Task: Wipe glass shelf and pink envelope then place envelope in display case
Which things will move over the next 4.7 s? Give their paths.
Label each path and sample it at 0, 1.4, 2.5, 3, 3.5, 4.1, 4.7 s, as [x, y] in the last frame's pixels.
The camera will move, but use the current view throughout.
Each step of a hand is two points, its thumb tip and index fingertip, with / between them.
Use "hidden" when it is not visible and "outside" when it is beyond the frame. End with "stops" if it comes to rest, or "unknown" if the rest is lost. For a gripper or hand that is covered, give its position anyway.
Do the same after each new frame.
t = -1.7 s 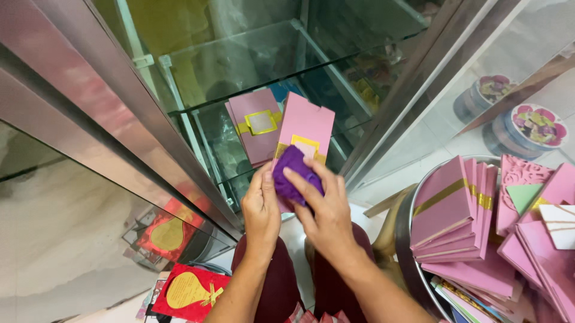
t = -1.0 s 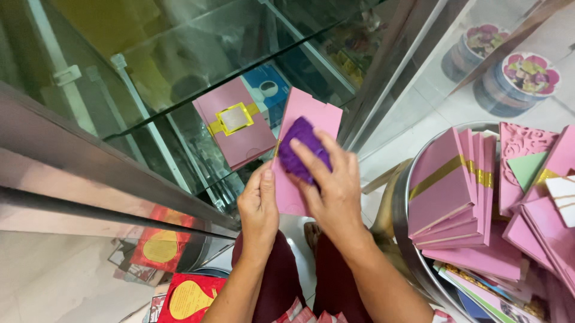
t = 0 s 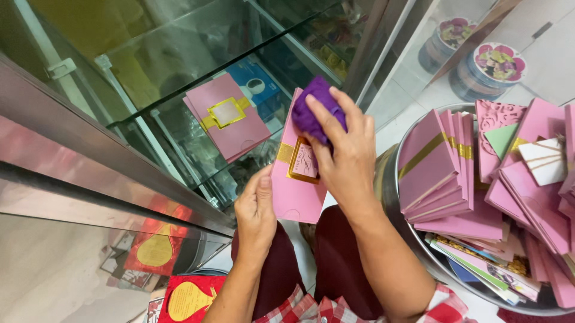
purple cloth: [318, 109] [286, 151] [319, 118] [286, 198] [313, 159] [314, 127] [292, 165]
pink envelope with gold band: [304, 159] [293, 159] [301, 167] [265, 147] [302, 162] [292, 162] [250, 130]
left hand: [262, 176]/[275, 165] [251, 172]/[266, 162] [262, 186]/[270, 173] [229, 170]/[238, 159] [267, 183]/[270, 171] [258, 182]/[263, 170] [227, 160]/[222, 146]
right hand: [306, 138]/[304, 105] [287, 179]/[274, 146] [310, 144]/[311, 108] [301, 218]/[271, 196] [309, 184]/[304, 151] [309, 153]/[306, 118] [291, 189]/[279, 159]

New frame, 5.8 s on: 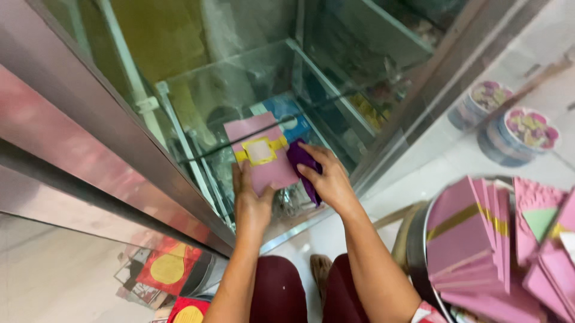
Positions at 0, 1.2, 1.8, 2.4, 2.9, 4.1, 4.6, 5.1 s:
purple cloth: [305, 167] [293, 159] [295, 156] [295, 164] [301, 162] outside outside outside
left hand: [272, 185]/[245, 162] [272, 188]/[251, 168] [274, 187]/[254, 171] [268, 189]/[251, 171] [276, 189]/[256, 175] outside outside outside
right hand: [297, 167]/[299, 144] [278, 167]/[278, 133] [283, 161]/[287, 129] [287, 178]/[288, 138] [291, 176]/[306, 139] outside outside outside

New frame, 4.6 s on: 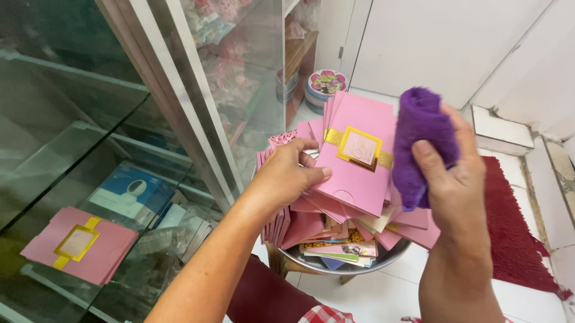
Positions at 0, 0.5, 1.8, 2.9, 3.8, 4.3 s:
purple cloth: [423, 145] [401, 151] [127, 236] [143, 281] [127, 227] [140, 280]
pink envelope with gold band: [358, 150] [344, 152] [153, 246] [127, 247] [152, 252] [137, 248]
left hand: [328, 174]/[319, 148] [310, 178]/[310, 162] [135, 295]/[126, 268] [120, 297]/[103, 278] [140, 297]/[127, 275] [125, 301]/[111, 281]
right hand: [420, 143]/[439, 108] [394, 149]/[404, 110] [151, 252]/[106, 237] [160, 290]/[123, 289] [139, 246]/[105, 233] [159, 289]/[118, 287]

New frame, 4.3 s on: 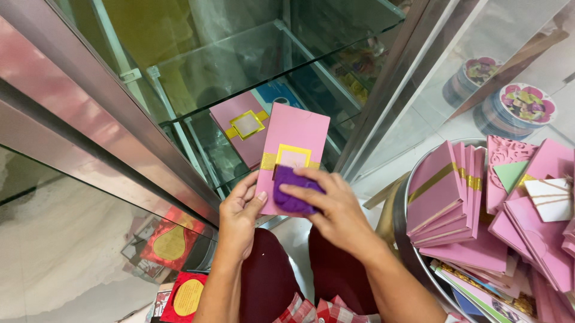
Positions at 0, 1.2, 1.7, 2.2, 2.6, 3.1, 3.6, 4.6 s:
purple cloth: [296, 189] [282, 193] [317, 173] [317, 133] [287, 168] [307, 145] [297, 142] [297, 149]
pink envelope with gold band: [293, 160] [279, 146] [278, 142] [302, 163] [267, 139] [247, 127] stops
left hand: [265, 194]/[262, 171] [259, 180]/[251, 160] [258, 178]/[248, 159] [275, 191]/[272, 168] [252, 172]/[243, 154] [251, 154]/[224, 144] [260, 157]/[227, 144] [253, 164]/[228, 150]
right hand: [302, 207]/[283, 184] [293, 210]/[270, 191] [318, 194]/[303, 170] [312, 153]/[306, 126] [291, 188]/[274, 162] [300, 142]/[304, 119] [288, 134]/[293, 114] [291, 142]/[292, 127]

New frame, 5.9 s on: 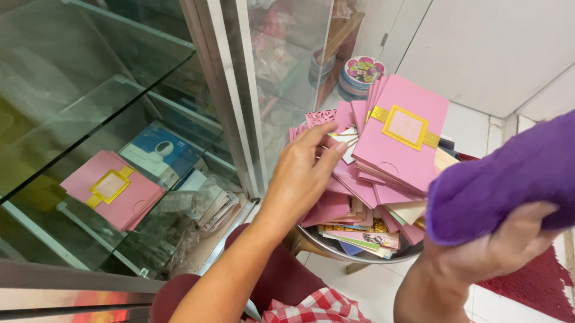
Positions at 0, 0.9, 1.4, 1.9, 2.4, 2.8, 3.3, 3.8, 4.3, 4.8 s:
purple cloth: [503, 182] [465, 152] [462, 151] [294, 168] [167, 198] [173, 166] [156, 198] [146, 213] [170, 186] [154, 222]
pink envelope with gold band: [404, 128] [394, 134] [368, 130] [271, 132] [153, 184] [160, 209] [162, 210] [157, 207] [152, 210] [152, 208]
left hand: [340, 146]/[338, 125] [348, 147]/[357, 135] [310, 144]/[318, 138] [232, 185]/[228, 154] [141, 243]/[126, 216] [141, 256]/[134, 230] [148, 254]/[141, 232] [144, 252]/[134, 233] [138, 256]/[126, 238] [140, 255]/[127, 237]
right hand: [538, 203]/[560, 177] [481, 152]/[501, 128] [470, 157]/[517, 131] [291, 194]/[295, 153] [179, 217]/[152, 195] [179, 184]/[161, 159] [174, 211]/[140, 194] [165, 229]/[129, 211] [178, 207]/[156, 185] [167, 240]/[137, 222]

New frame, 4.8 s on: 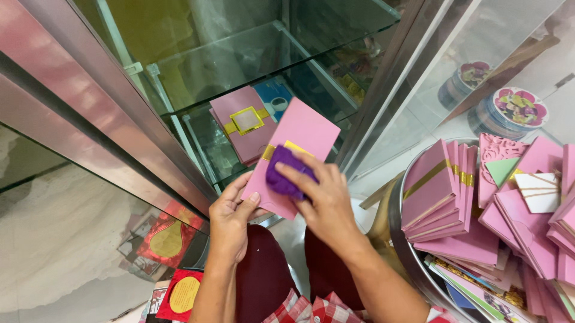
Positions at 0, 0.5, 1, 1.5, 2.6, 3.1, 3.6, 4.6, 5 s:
purple cloth: [289, 172] [291, 156] [306, 168] [302, 150] [304, 141] [298, 127] [287, 114] [279, 110] [277, 113]
pink envelope with gold band: [290, 159] [293, 163] [286, 161] [295, 167] [252, 127] stops
left hand: [257, 193]/[251, 172] [260, 196]/[255, 175] [254, 195]/[248, 173] [262, 199]/[258, 178] [251, 163]/[223, 145] [253, 152]/[227, 142] [244, 147]/[227, 145] [249, 128]/[220, 122] [243, 132]/[217, 123]
right hand: [289, 193]/[279, 166] [294, 179]/[279, 148] [304, 188]/[295, 161] [304, 169]/[294, 141] [295, 138]/[302, 113] [292, 116]/[297, 100] [283, 104]/[284, 93] [279, 99]/[278, 90] [275, 100]/[276, 89]

